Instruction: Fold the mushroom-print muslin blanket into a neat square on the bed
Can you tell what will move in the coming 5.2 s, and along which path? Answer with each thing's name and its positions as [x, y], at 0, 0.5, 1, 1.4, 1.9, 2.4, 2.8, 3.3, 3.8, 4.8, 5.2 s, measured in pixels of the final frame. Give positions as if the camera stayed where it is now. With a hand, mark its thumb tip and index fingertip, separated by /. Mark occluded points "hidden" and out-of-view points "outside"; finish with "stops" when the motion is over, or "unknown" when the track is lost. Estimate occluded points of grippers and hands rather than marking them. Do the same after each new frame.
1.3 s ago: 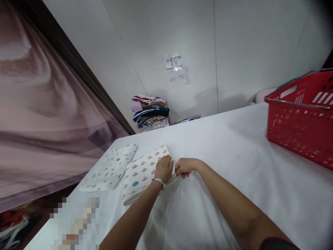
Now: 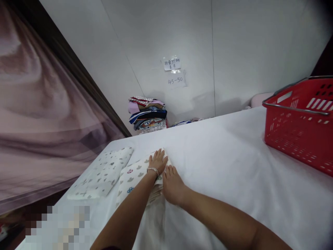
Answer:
folded cream mushroom-print muslin blanket: [140, 176] [148, 177] [148, 178] [147, 178] [150, 179] [156, 182] [150, 189] [152, 187] [151, 190] [158, 184] [160, 183]
left hand: [166, 157]/[164, 151] [153, 159]/[153, 156] [122, 199]/[123, 199] [127, 199]/[126, 211] [130, 201]/[127, 203] [138, 209]/[132, 205] [133, 216]/[125, 211] [137, 237]/[133, 224] [135, 239]/[134, 235] [123, 192]/[124, 186] [129, 184]/[130, 177]
right hand: [161, 192]/[164, 172] [166, 194]/[165, 183] [171, 175]/[173, 174] [172, 176]/[174, 171] [171, 176]/[177, 163] [177, 176]/[180, 162] [169, 182]/[169, 168] [159, 209]/[158, 191] [155, 225]/[147, 206] [166, 168]/[168, 158] [166, 169]/[167, 160]

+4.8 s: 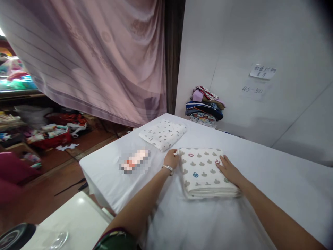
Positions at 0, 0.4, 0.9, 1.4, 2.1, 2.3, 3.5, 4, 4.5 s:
left hand: [178, 156]/[178, 151] [181, 153]/[182, 148] [179, 151]/[181, 149] [180, 162]/[180, 164] [190, 179]/[185, 173] [187, 183]/[184, 174] [195, 190]/[186, 185] [188, 188]/[187, 183] [183, 193]/[185, 187]
right hand: [219, 163]/[220, 156] [218, 164]/[219, 157] [202, 171]/[200, 161] [202, 170]/[201, 162] [197, 195]/[194, 177] [197, 189]/[194, 175] [201, 185]/[195, 176] [199, 188]/[193, 177] [200, 192]/[192, 181]

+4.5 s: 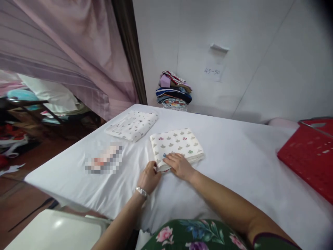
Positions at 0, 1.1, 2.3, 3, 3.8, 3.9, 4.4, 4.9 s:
left hand: [156, 172]/[158, 167] [169, 166]/[171, 157] [169, 167]/[171, 158] [195, 159]/[195, 152] [197, 160]/[196, 154] [194, 161]/[195, 154] [167, 166]/[168, 161] [176, 163]/[176, 160]
right hand: [171, 167]/[163, 160] [204, 148]/[206, 156] [202, 150]/[205, 154] [204, 155]/[204, 156] [205, 151]/[202, 148] [203, 154]/[199, 150] [202, 156]/[197, 154] [195, 158]/[190, 154]

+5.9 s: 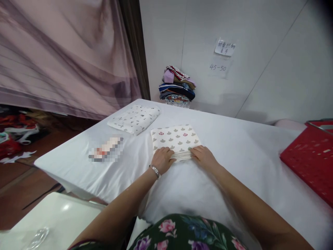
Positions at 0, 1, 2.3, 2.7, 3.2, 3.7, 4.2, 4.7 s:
left hand: [175, 159]/[173, 155] [180, 156]/[175, 152] [182, 157]/[179, 156] [183, 159]/[180, 154] [182, 158]/[179, 154] [183, 158]/[180, 156] [182, 156]/[179, 155] [175, 160]/[175, 157]

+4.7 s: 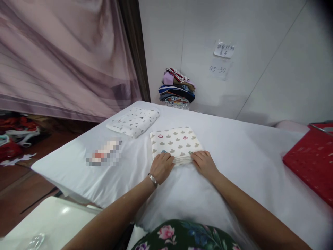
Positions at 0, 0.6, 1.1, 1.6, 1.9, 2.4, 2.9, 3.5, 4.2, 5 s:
folded cream mushroom-print muslin blanket: [175, 144] [175, 145] [174, 148] [180, 150] [202, 151] [203, 147] [201, 146] [202, 148] [200, 150] [200, 152]
left hand: [174, 163]/[174, 161] [170, 160]/[170, 160] [156, 142]/[150, 139] [163, 147]/[154, 144] [177, 164]/[173, 158] [178, 149]/[177, 140] [175, 146]/[176, 144] [184, 141]/[186, 135] [187, 147]/[187, 140] [188, 141]/[184, 135]
right hand: [195, 160]/[190, 157] [184, 169]/[176, 159] [193, 144]/[195, 138] [197, 142]/[196, 138] [220, 141]/[220, 135] [189, 170]/[188, 155] [198, 174]/[193, 160] [199, 179]/[196, 164] [210, 146]/[217, 141] [210, 137]/[216, 134]

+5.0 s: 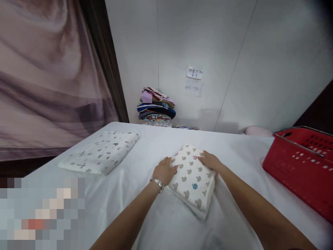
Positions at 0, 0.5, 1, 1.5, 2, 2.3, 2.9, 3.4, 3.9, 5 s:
folded cream mushroom-print muslin blanket: [190, 177] [190, 181] [187, 174] [184, 171] [184, 173] [185, 173] [185, 173] [186, 172] [177, 175] [178, 172]
left hand: [176, 167]/[171, 159] [172, 176]/[166, 174] [172, 182]/[166, 167] unknown
right hand: [199, 157]/[203, 151] [199, 162]/[199, 161] [179, 158]/[178, 148] [179, 187]/[180, 169] [186, 200]/[188, 180] [191, 203]/[191, 182] [206, 192]/[206, 176] [206, 181]/[210, 176] [201, 188]/[201, 181] [205, 181]/[202, 175]

